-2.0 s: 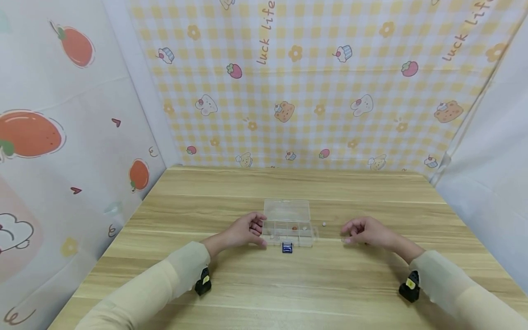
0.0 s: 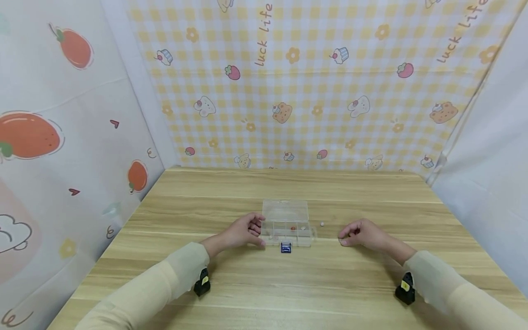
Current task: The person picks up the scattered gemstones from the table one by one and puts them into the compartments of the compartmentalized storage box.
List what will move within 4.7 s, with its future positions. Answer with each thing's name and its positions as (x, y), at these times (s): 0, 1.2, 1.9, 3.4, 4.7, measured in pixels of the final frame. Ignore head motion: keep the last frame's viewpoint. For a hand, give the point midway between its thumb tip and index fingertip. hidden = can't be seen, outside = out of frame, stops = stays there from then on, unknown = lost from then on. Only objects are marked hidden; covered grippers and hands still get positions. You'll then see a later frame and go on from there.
small clear gemstone: (339, 239) (338, 240) (339, 240) (324, 229) (293, 230)
right hand: (338, 242) (336, 241) (338, 242) (323, 232) (291, 232)

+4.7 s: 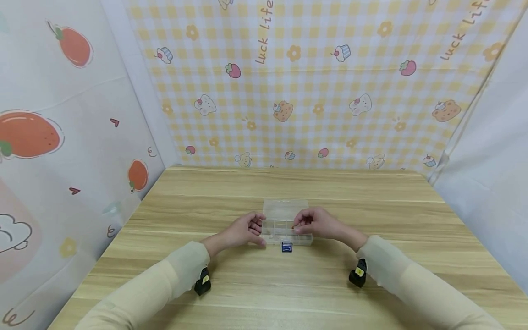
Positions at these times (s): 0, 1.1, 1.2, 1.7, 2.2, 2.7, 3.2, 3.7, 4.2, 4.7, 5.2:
right hand: (292, 231) (288, 236) (288, 236) (288, 236) (298, 224) (315, 220) (322, 222) stops

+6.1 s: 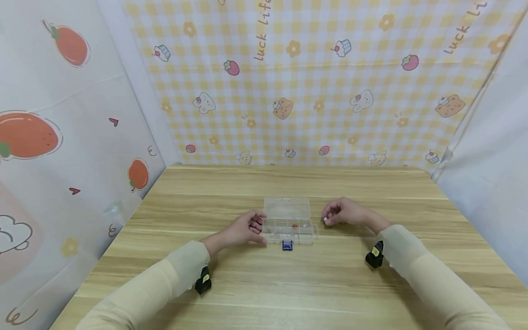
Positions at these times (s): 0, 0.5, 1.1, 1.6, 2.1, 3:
white round gemstone: (325, 219) (321, 220) (309, 227) (305, 231) (305, 233) hidden
right hand: (323, 222) (318, 223) (306, 230) (302, 234) stops

